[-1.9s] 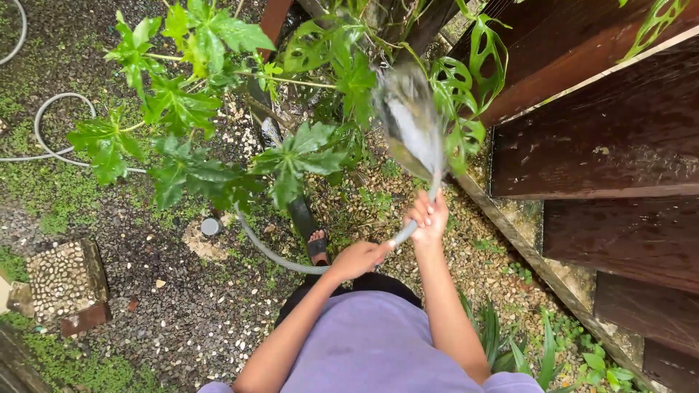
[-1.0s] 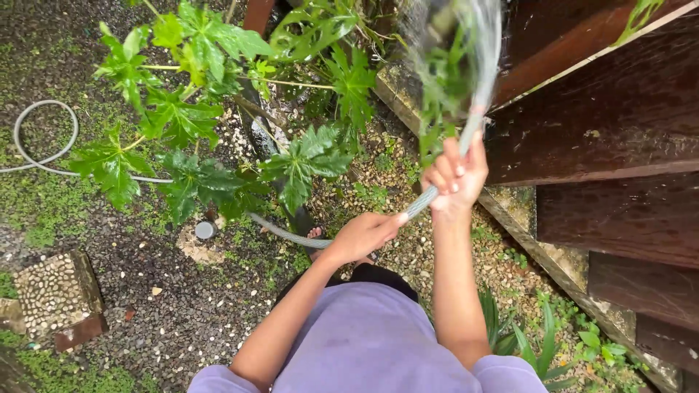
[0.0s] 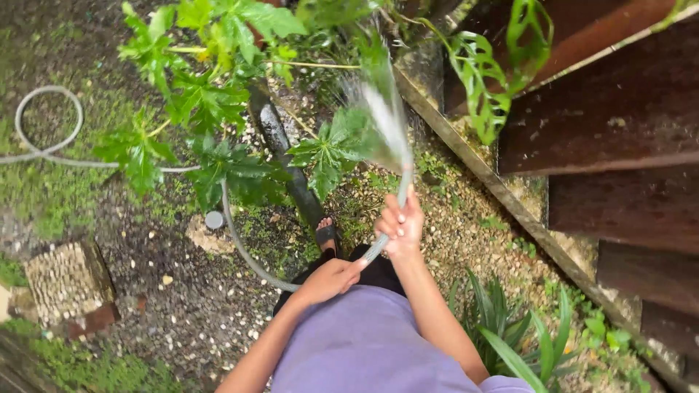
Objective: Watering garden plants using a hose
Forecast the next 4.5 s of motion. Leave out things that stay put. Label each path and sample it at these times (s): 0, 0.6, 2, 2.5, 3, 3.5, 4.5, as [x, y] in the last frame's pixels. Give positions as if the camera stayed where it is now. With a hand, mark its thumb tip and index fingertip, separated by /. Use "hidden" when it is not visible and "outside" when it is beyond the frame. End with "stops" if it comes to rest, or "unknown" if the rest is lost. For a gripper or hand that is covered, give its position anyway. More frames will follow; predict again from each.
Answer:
grey garden hose: [375, 250] [333, 267] [432, 269] [471, 272] [449, 273] [421, 285] [346, 288]
left hand: [366, 258]/[346, 285] [330, 277]/[329, 307] [422, 283]/[414, 284] [458, 285]/[442, 284] [444, 285]/[427, 291] [416, 295]/[399, 320] [344, 291]/[346, 319]
right hand: [413, 186]/[401, 184] [335, 197]/[320, 175] [472, 212]/[468, 215] [537, 216]/[532, 237] [487, 226]/[477, 215] [446, 237]/[442, 242] [350, 222]/[331, 203]

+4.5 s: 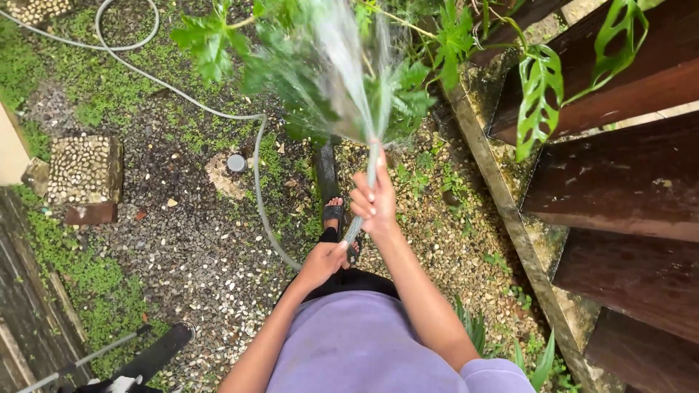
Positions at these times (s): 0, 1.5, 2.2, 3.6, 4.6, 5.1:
grey garden hose: [353, 230] [413, 229] [376, 216] [361, 230] [414, 229] [439, 218]
left hand: [346, 240]/[339, 266] [398, 235]/[389, 256] [366, 227]/[356, 249] [353, 240]/[339, 264] [403, 235]/[378, 250] [425, 222]/[400, 238]
right hand: [383, 161]/[371, 139] [459, 186]/[451, 200] [411, 150]/[406, 126] [389, 177]/[381, 161] [456, 196]/[451, 204] [500, 183]/[490, 175]

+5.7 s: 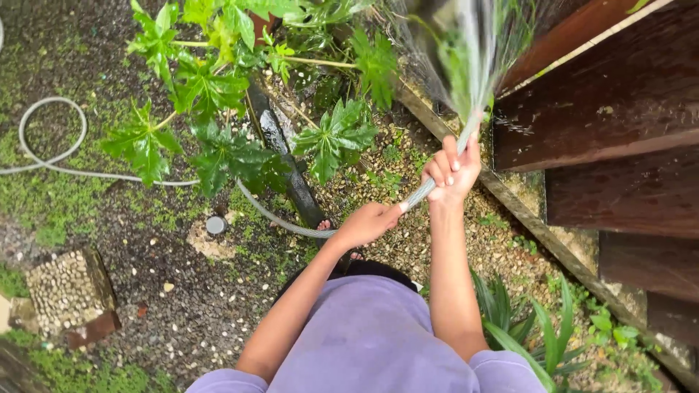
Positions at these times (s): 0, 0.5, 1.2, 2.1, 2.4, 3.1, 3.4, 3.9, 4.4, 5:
grey garden hose: [419, 193] [390, 164] [458, 157] [448, 185] [439, 187] [400, 192] [381, 188] [370, 185] [387, 173] [413, 168]
left hand: [406, 202]/[383, 231] [376, 176]/[350, 201] [440, 167]/[412, 191] [436, 198]/[420, 223] [432, 198]/[420, 225] [391, 191]/[403, 211] [376, 194]/[390, 216] [368, 195]/[382, 218] [383, 186]/[395, 213] [407, 184]/[412, 209]
right hand: [477, 135]/[463, 112] [454, 88]/[463, 58] [526, 99]/[534, 70] [484, 133]/[483, 143] [464, 132]/[452, 115] [394, 138]/[380, 124] [367, 145]/[351, 130] [357, 148]/[341, 133] [383, 140]/[370, 124] [419, 139]/[411, 123]

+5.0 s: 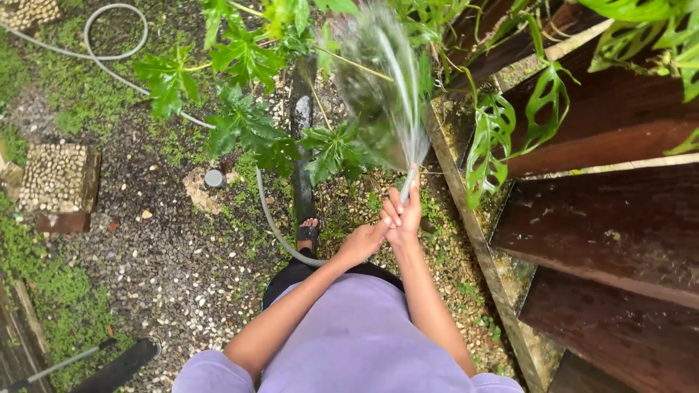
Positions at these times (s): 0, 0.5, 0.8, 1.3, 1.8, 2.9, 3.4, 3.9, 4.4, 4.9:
grey garden hose: [398, 207] [410, 239] [425, 239] [454, 226] [466, 230] [404, 235] [380, 224] [367, 227] [345, 228] [344, 219]
left hand: [386, 220]/[380, 246] [403, 227]/[402, 246] [395, 238]/[386, 253] [426, 234]/[412, 228] [438, 239]/[420, 235] [385, 245]/[370, 264] [361, 237]/[357, 241] [346, 239]/[343, 257] [333, 243]/[320, 265] [331, 231]/[308, 256]
right hand: [413, 183]/[414, 165] [469, 197]/[457, 210] [511, 202]/[495, 212] [555, 188]/[560, 160] [566, 190]/[560, 187] [462, 196]/[453, 204] [439, 169]/[425, 165] [413, 159]/[404, 136] [381, 154]/[375, 131] [391, 152]/[386, 127]

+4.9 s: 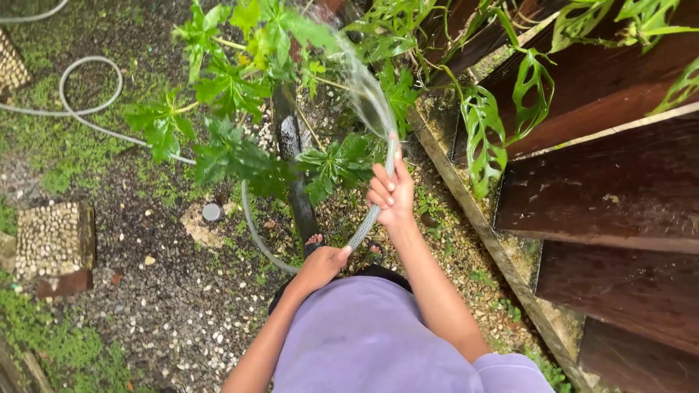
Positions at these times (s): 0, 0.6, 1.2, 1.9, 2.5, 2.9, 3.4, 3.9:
grey garden hose: [364, 228] [370, 244] [388, 267] [425, 298] [378, 290] [349, 289] [339, 290] [362, 288]
left hand: [352, 242]/[334, 271] [349, 254]/[337, 269] [363, 274]/[348, 285] [395, 306]/[385, 304] [357, 302]/[353, 304] [335, 299]/[318, 328] [329, 301]/[310, 329] [346, 298]/[324, 326]
right hand: [398, 156]/[388, 134] [430, 195]/[421, 199] [453, 227]/[441, 234] [513, 252]/[499, 265] [433, 227]/[426, 239] [386, 222]/[380, 211] [371, 221]/[363, 196] [412, 226]/[405, 207]

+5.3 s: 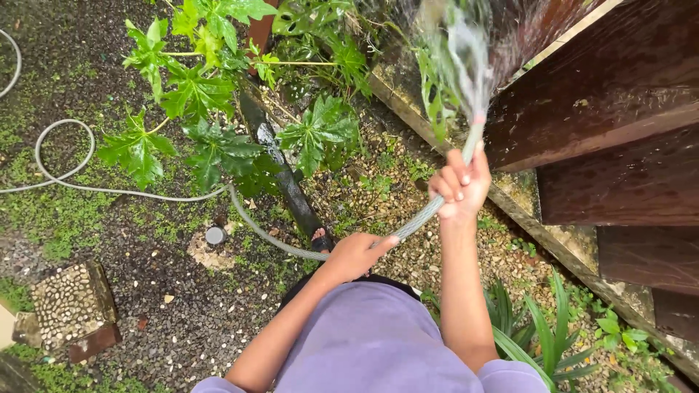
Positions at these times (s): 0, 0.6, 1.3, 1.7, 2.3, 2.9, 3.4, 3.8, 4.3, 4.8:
grey garden hose: [418, 221] [441, 211] [408, 238] [395, 242] [361, 245] [332, 246] [347, 246] [382, 245] [414, 243] [434, 235]
left hand: [390, 236]/[384, 244] [415, 228]/[408, 235] [390, 251]/[364, 279] [377, 257]/[362, 286] [353, 260]/[341, 292] [331, 262]/[327, 293] [344, 267]/[345, 295] [369, 261]/[360, 291] [397, 253]/[371, 279] [414, 247]/[385, 273]
right hand: [482, 144]/[469, 128] [521, 130]/[513, 108] [452, 177]/[437, 171] [435, 174]/[429, 190] [383, 167]/[372, 174] [327, 168]/[314, 151] [347, 171]/[343, 186] [406, 186]/[402, 190] [456, 190]/[454, 205] [494, 175]/[478, 177]

